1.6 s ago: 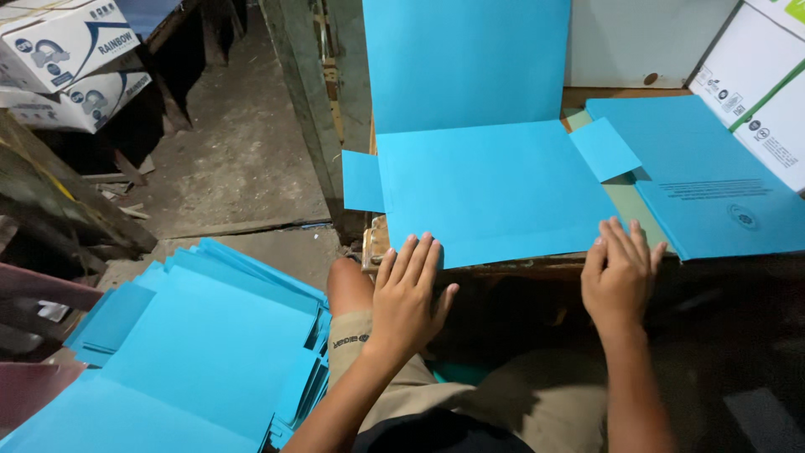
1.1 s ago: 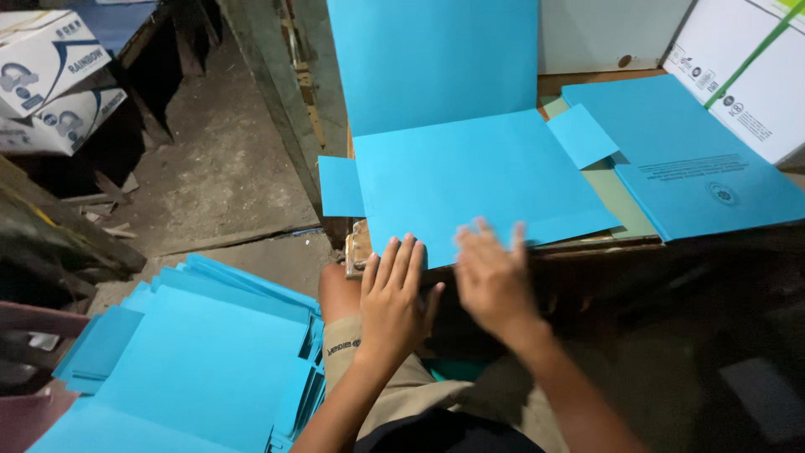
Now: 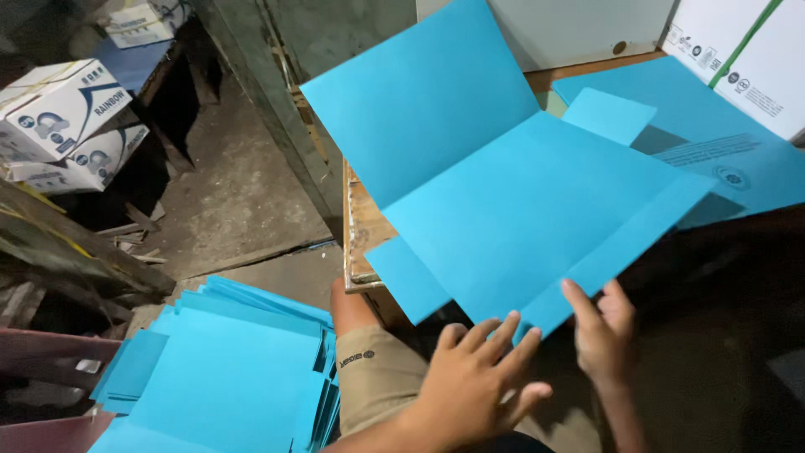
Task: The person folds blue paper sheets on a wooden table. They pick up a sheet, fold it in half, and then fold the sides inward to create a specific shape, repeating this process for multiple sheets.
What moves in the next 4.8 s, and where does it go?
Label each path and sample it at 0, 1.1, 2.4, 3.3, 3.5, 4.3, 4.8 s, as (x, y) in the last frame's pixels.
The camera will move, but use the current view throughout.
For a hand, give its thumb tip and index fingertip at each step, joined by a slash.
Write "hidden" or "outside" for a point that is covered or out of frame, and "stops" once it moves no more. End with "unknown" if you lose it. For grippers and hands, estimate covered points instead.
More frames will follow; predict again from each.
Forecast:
blue paper folder: (484, 179) (181, 301) (155, 435) stops
blue paper folder: (704, 132) (704, 132) (704, 132) (515, 158) (479, 189) (477, 196) (465, 159)
left hand: (550, 389)/(539, 332) (160, 325)/(91, 333) (254, 268)/(230, 239) (504, 231)/(513, 178) (476, 255)/(474, 218) (452, 213)/(459, 207) (459, 134)/(466, 118)
right hand: (569, 282)/(574, 275) (444, 201)/(448, 183) (271, 250)/(251, 220) (551, 231)/(547, 207) (537, 249)/(533, 224) (552, 214)/(560, 189) (496, 222)/(499, 198)

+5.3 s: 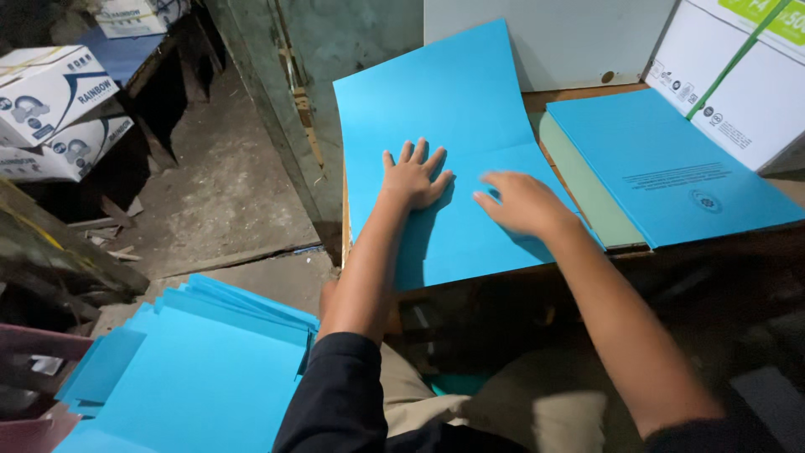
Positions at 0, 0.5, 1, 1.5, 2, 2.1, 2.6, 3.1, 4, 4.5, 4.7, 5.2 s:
left hand: (452, 173)/(443, 152) (446, 172)/(423, 151) (445, 173)/(444, 157) (439, 173)/(389, 158) (441, 170)/(404, 152) (442, 172)/(398, 155) (455, 223)/(449, 199) (361, 221)/(366, 176) (406, 228)/(352, 205) (407, 234)/(371, 211) (406, 232)/(372, 204) (407, 232)/(377, 204)
right hand: (476, 198)/(483, 183) (467, 147)/(489, 140) (454, 163)/(451, 154) (479, 153)/(515, 144) (472, 156)/(488, 143) (478, 155)/(508, 143) (489, 192)/(478, 179) (571, 192)/(550, 182) (540, 185)/(550, 170) (541, 204)/(562, 195) (531, 181)/(548, 169) (552, 208)/(569, 202)

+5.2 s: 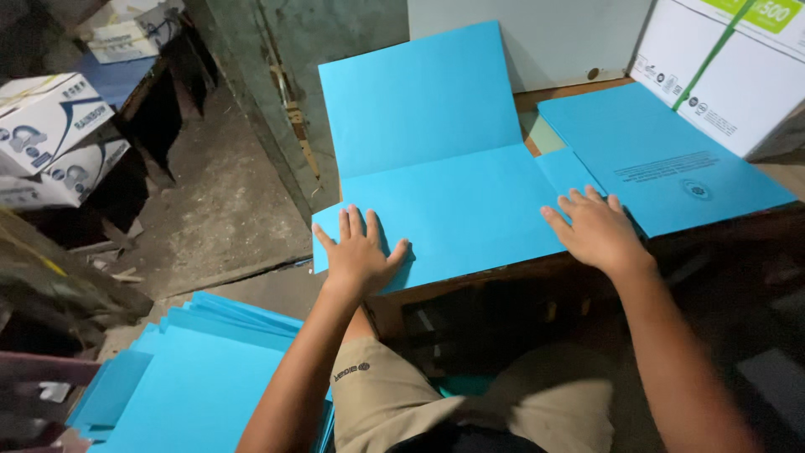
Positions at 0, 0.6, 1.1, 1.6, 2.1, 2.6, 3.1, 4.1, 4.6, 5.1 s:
blue paper folder: (438, 171) (436, 173) (431, 175) (432, 177) (431, 177) (434, 175) (433, 175) (419, 151) stops
left hand: (403, 241)/(372, 216) (543, 187)/(541, 163) (540, 192)/(538, 169) (530, 226)/(535, 209) (548, 209)/(545, 188) (536, 220)/(540, 197) (499, 274)/(502, 252) (502, 249)/(488, 224) (480, 285)/(472, 232) (498, 281)/(468, 227)
right hand: (544, 209)/(561, 202) (549, 218)/(558, 201) (538, 214)/(557, 202) (515, 177)/(534, 168) (547, 223)/(559, 209) (543, 212)/(557, 207) (511, 175)/(532, 172) (506, 232)/(514, 206) (473, 245)/(475, 227) (512, 229)/(527, 211)

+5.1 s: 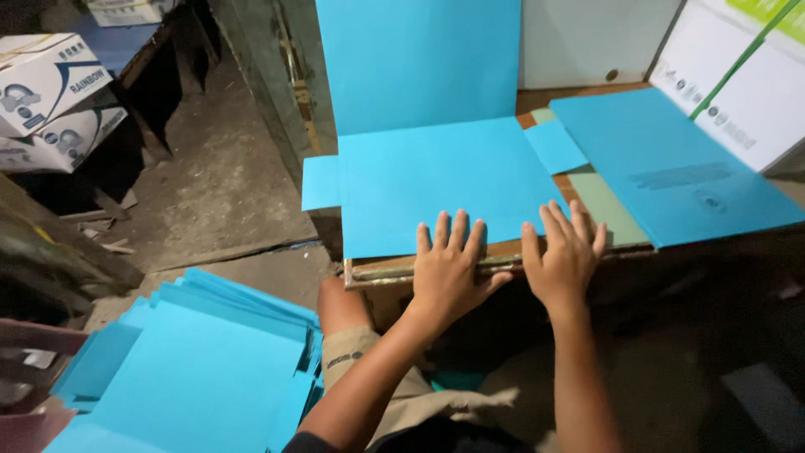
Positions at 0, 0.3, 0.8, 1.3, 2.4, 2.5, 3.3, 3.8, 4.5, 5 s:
blue paper folder: (431, 138) (428, 139) (427, 139) (431, 143) (430, 141) (430, 142) (422, 149) (443, 167) (412, 181) (427, 203)
left hand: (507, 280)/(481, 223) (508, 277)/(478, 222) (477, 258)/(469, 224) (450, 298)/(393, 239) (520, 257)/(503, 226) (519, 260)/(495, 227) (431, 277)/(409, 240) (478, 291)/(471, 250) (414, 321)/(398, 264) (428, 326)/(426, 288)
right hand: (526, 228)/(541, 211) (532, 227)/(533, 217) (478, 242)/(476, 226) (454, 250)/(462, 230) (540, 233)/(538, 218) (542, 232)/(538, 218) (403, 282)/(415, 239) (512, 260)/(516, 265) (502, 266)/(503, 263) (545, 298)/(565, 267)

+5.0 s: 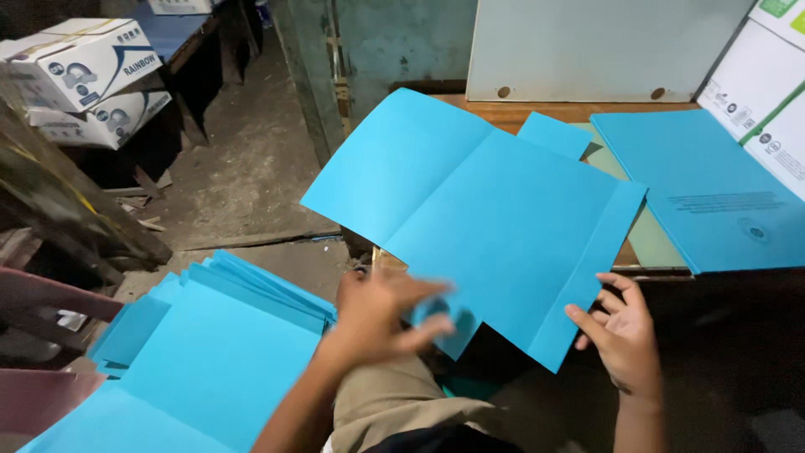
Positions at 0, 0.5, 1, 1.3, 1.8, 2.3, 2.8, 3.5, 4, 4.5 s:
blue paper folder: (459, 204) (462, 259) (228, 292) (117, 397) (142, 435) (197, 389) stops
blue paper folder: (704, 189) (704, 189) (704, 189) (704, 189) (704, 189) (704, 189) (704, 189) (487, 185) (493, 211) (499, 212)
left hand: (454, 323)/(454, 287) (335, 242)/(296, 222) (114, 358)/(84, 335) outside outside (211, 325)/(166, 302) (500, 241)/(504, 201) (498, 254)/(490, 211) (479, 283)/(474, 249) (453, 225)/(436, 236)
right hand: (571, 310)/(594, 280) (610, 323)/(614, 304) (437, 245)/(434, 226) (307, 281)/(297, 269) (277, 319)/(265, 311) (251, 284)/(246, 267) (562, 183)/(599, 158) (534, 243)/(518, 235) (584, 239)/(572, 228) (556, 272)/(550, 269)

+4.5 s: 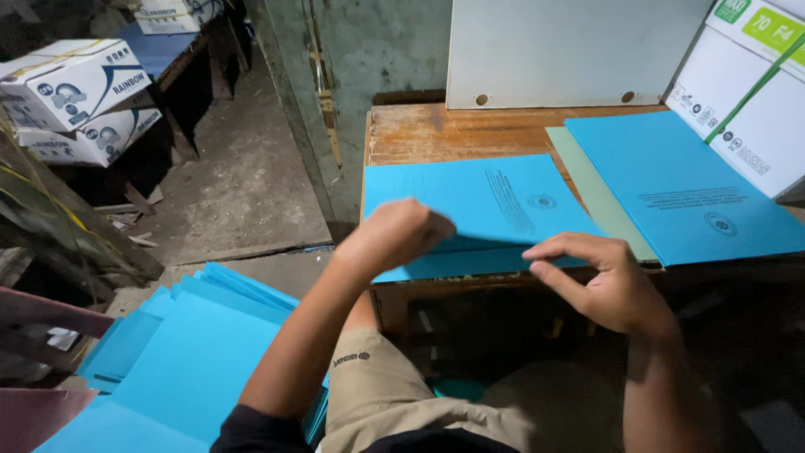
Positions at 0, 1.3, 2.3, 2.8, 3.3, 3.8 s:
blue paper folder: (475, 211) (459, 188) stops
left hand: (437, 227)/(421, 238) (443, 192)/(436, 169) (399, 231)/(407, 213) (417, 220)/(400, 203) (341, 224)/(338, 185) (408, 271)/(367, 242)
right hand: (533, 266)/(527, 264) (461, 171)/(481, 159) (514, 171)/(541, 154) stops

